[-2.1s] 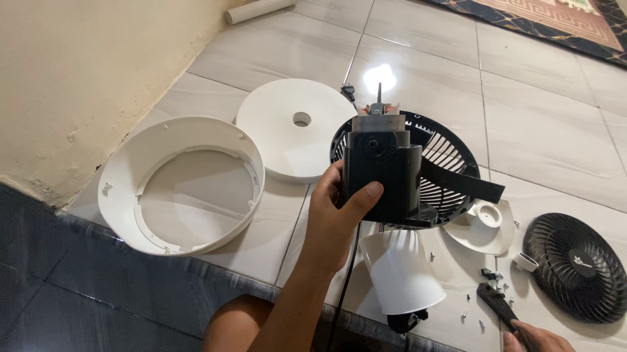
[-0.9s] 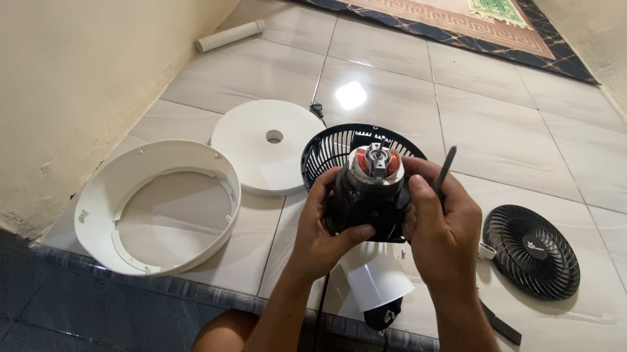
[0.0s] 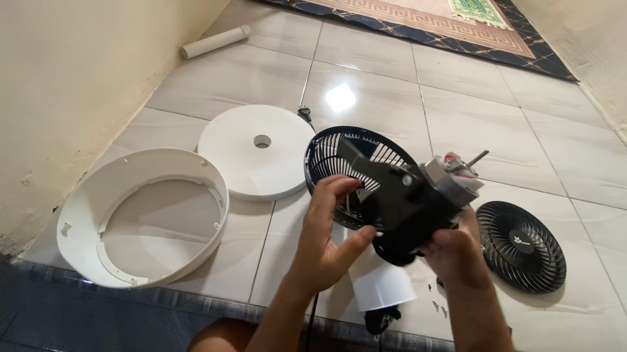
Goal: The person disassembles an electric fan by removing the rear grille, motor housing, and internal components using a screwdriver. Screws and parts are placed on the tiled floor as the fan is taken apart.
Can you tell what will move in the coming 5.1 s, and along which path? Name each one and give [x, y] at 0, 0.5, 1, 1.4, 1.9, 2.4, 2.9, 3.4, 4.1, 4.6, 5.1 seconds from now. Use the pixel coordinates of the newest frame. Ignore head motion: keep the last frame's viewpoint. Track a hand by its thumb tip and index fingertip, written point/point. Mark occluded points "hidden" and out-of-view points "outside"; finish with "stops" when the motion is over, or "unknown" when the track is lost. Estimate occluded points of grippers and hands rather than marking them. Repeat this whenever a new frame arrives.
fan motor in black housing: [426, 207] [414, 228] [383, 184] [371, 174] [366, 177] [368, 175] [368, 176] [367, 176] [367, 177] [365, 174] [360, 168]
black-handled screwdriver: [429, 224] [435, 213] [442, 204] [439, 228] [432, 234] [435, 233] [436, 236] [434, 235] [434, 232] [416, 203] [428, 199]
black ribbed bracket arm: [377, 174] [363, 209] [339, 202] [342, 218] [345, 222] [349, 223] [349, 226] [348, 226] [350, 227] [351, 223] [347, 218]
small silver screw: [407, 180] [407, 180] [407, 180] [407, 180] [407, 180] [407, 180] [407, 180] [407, 180] [407, 180] [399, 180] [393, 179]
left hand: [374, 231]/[360, 186] [380, 261]/[381, 203] [372, 227]/[365, 180] [378, 217]/[350, 172] [380, 216]/[352, 168] [382, 214]/[353, 165] [383, 217]/[353, 166] [383, 217]/[352, 166] [381, 215]/[351, 166] [378, 209]/[347, 165] [380, 205]/[346, 165]
right hand: [434, 226]/[420, 187] [447, 242]/[392, 186] [419, 198]/[410, 185] [436, 246]/[442, 197] [430, 251]/[428, 218] [440, 251]/[431, 219] [442, 247]/[431, 221] [449, 251]/[435, 227] [451, 246]/[435, 223] [439, 239]/[429, 205] [431, 222]/[454, 206]

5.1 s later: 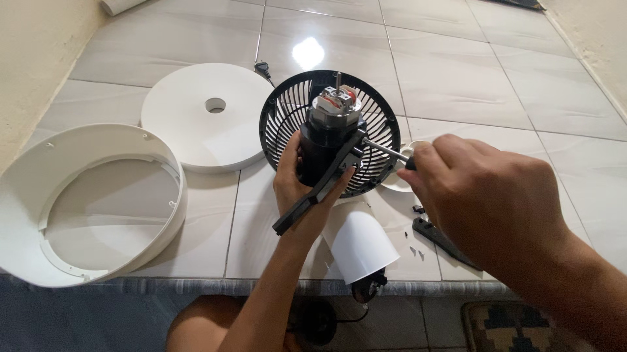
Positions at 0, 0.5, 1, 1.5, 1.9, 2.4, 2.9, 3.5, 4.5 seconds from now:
fan motor in black housing: [328, 132] [321, 132] [316, 131] [310, 131] [305, 129] [303, 130] [303, 127] [299, 125] [297, 125]
black-handled screwdriver: [404, 158] [394, 155] [394, 161] [388, 153] [376, 147] [382, 149] [378, 148] stops
black ribbed bracket arm: [319, 188] [313, 190] [309, 191] [308, 190] [306, 186] [303, 187] [301, 187] [296, 184] [294, 184]
small silver screw: [364, 141] [358, 141] [353, 139] [350, 136] [344, 134] [342, 133] [344, 132] [340, 131] [338, 130]
left hand: [353, 171]/[313, 130] [354, 168]/[306, 134] [351, 171]/[305, 135] [345, 168]/[294, 132] [342, 165]/[293, 130] [338, 165]/[294, 134] [336, 164]/[290, 131] [330, 163]/[288, 132] [329, 163]/[285, 132]
right hand: [408, 183]/[431, 164] [403, 169]/[420, 185] [389, 182]/[408, 190] [384, 172]/[403, 160] [398, 154]/[411, 148] [383, 169]/[420, 163] [399, 166]/[410, 155] [392, 166]/[410, 159] [370, 160]/[394, 154]

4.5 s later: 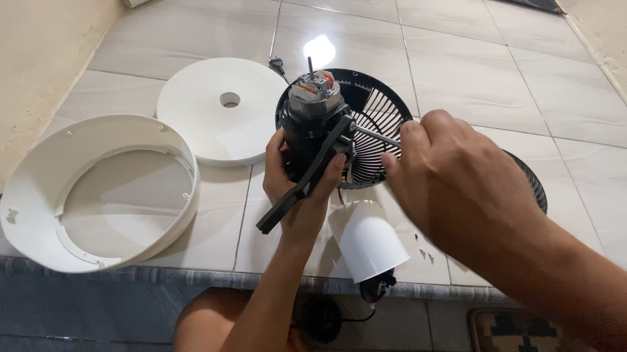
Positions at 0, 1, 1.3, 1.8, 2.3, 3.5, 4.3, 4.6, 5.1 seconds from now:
fan motor in black housing: [312, 120] [315, 121] [316, 119] [315, 121] [309, 116] [317, 131] [325, 137] [330, 143] [327, 138]
black rear fan grille: [344, 129] [344, 129] [346, 127] [353, 128] [357, 128] [352, 134] [343, 132] [340, 130] [347, 131]
black-handled screwdriver: [391, 141] [401, 127] [392, 132] [413, 178] [424, 201] hidden [387, 177] [395, 184] [439, 200]
black ribbed bracket arm: [307, 179] [310, 182] [310, 181] [310, 178] [290, 178] [306, 188] [327, 189] [342, 200] [495, 217]
left hand: [342, 159]/[299, 127] [345, 161]/[302, 129] [347, 162]/[305, 130] [345, 159]/[299, 127] [335, 158]/[289, 128] [344, 169]/[299, 134] [349, 169]/[299, 132] [352, 169]/[302, 134] [346, 172]/[296, 135]
right hand: [385, 157]/[409, 152] [369, 139]/[375, 130] [361, 131]/[367, 125] [430, 186]/[433, 187] [419, 210]/[424, 209] [362, 177]/[369, 143] [361, 157]/[363, 130] [370, 164]/[380, 141] [402, 187]/[418, 160]

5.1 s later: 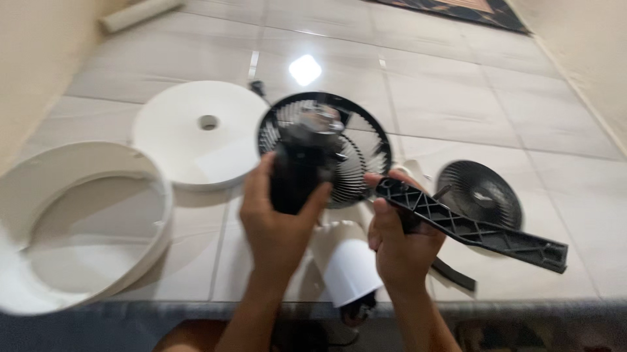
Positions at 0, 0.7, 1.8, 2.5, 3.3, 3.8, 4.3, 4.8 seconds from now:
fan motor in black housing: [306, 156] [293, 150] [283, 151] [282, 160] [281, 163] [278, 162] [270, 157] [263, 158]
black rear fan grille: [325, 149] [340, 148] [338, 157] [330, 164] [327, 165] [327, 164] [324, 161] [321, 167]
black-handled screwdriver: [416, 213] [490, 268] [446, 278] [415, 268] [402, 271] [431, 275] [339, 268] [330, 261]
black ribbed bracket arm: [470, 229] [539, 269] [435, 231] [393, 230] [372, 236] [374, 229] stops
white cylindrical fan housing: [347, 266] [347, 266] [347, 266] [347, 266] [347, 266] [347, 266] [317, 257] [307, 250]
left hand: [326, 188]/[276, 154] [312, 179]/[273, 150] [298, 185]/[274, 160] [288, 186]/[273, 169] [282, 189]/[274, 179] [282, 186]/[271, 177] [274, 183]/[262, 168] [265, 180]/[253, 174]
right hand: [380, 202]/[395, 175] [454, 270]/[442, 234] [435, 268]/[423, 251] [400, 261]/[394, 243] [386, 264]/[381, 252] [402, 265]/[408, 245] [309, 295]/[348, 244] [297, 291]/[341, 242]

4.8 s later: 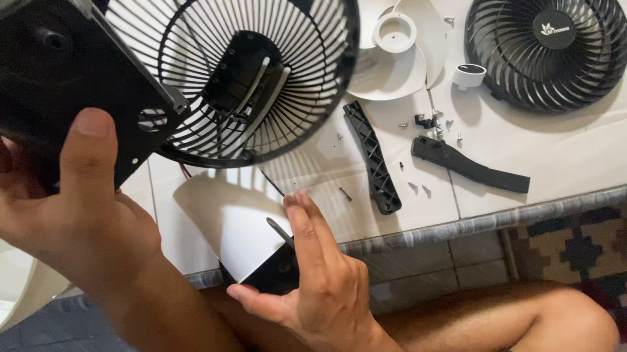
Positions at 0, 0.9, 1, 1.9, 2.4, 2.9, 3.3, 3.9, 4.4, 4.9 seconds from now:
fan motor in black housing: [73, 83] [88, 102] [90, 100] [88, 100] [92, 108] [112, 97] [113, 99] [166, 54] [211, 65] [216, 60]
black rear fan grille: [235, 64] [241, 75] [245, 75] [239, 74] [214, 72] [236, 72] [233, 72] [251, 48] [201, 43] [222, 48]
black-handled screwdriver: [282, 233] [407, 211] [411, 209] [406, 181] [452, 161] [452, 166] [464, 151] [498, 160] [487, 157] [471, 164]
black ribbed bracket arm: [470, 168] [470, 168] [470, 168] [470, 168] [470, 168] [439, 159] [444, 162] [424, 165] stops
left hand: [102, 129]/[70, 122] [102, 142]/[92, 143] [103, 137]/[93, 140] [110, 137]/[108, 140] [127, 135]/[118, 134] [133, 135]/[124, 132] [140, 138]/[127, 133] [180, 132]/[124, 69] [208, 104]/[183, 33] [223, 101]/[180, 15]
right hand: [233, 287]/[297, 200] [383, 203]/[386, 187] [386, 204]/[389, 191] [399, 176]/[404, 167] [430, 158]/[438, 137] [434, 166]/[443, 146] [446, 155]/[448, 145] [467, 161]/[474, 143] [479, 165]/[480, 147] [456, 182]/[457, 167]

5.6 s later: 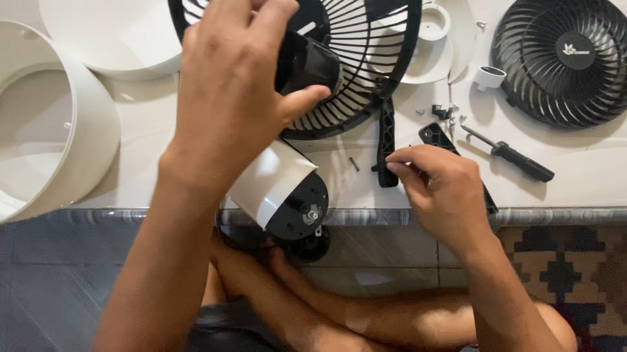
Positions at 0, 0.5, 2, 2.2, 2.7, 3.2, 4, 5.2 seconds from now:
fan motor in black housing: [304, 64] [308, 66] [285, 65] stops
black rear fan grille: [309, 39] [302, 42] [277, 54] stops
small spring with pin: [386, 162] [395, 162] [415, 202] [418, 208] [416, 210] [415, 217] [419, 223] [407, 219]
tiny black pin: [411, 146] [411, 146] [411, 146] [411, 146] hidden hidden [448, 236] [372, 159]
left hand: [320, 91]/[290, 9] [326, 97]/[295, 26] [406, 211]/[413, 206] [409, 216]/[413, 213] [407, 218]/[411, 213] [405, 224]/[408, 215] [407, 229]/[409, 218] [400, 227]/[401, 218]
right hand: [391, 167]/[391, 158] [407, 158]/[401, 152] [433, 198]/[428, 187] [421, 156]/[425, 145] [413, 138]/[415, 133] [441, 218]/[433, 201] [455, 235]/[445, 222] [382, 163]/[385, 152]

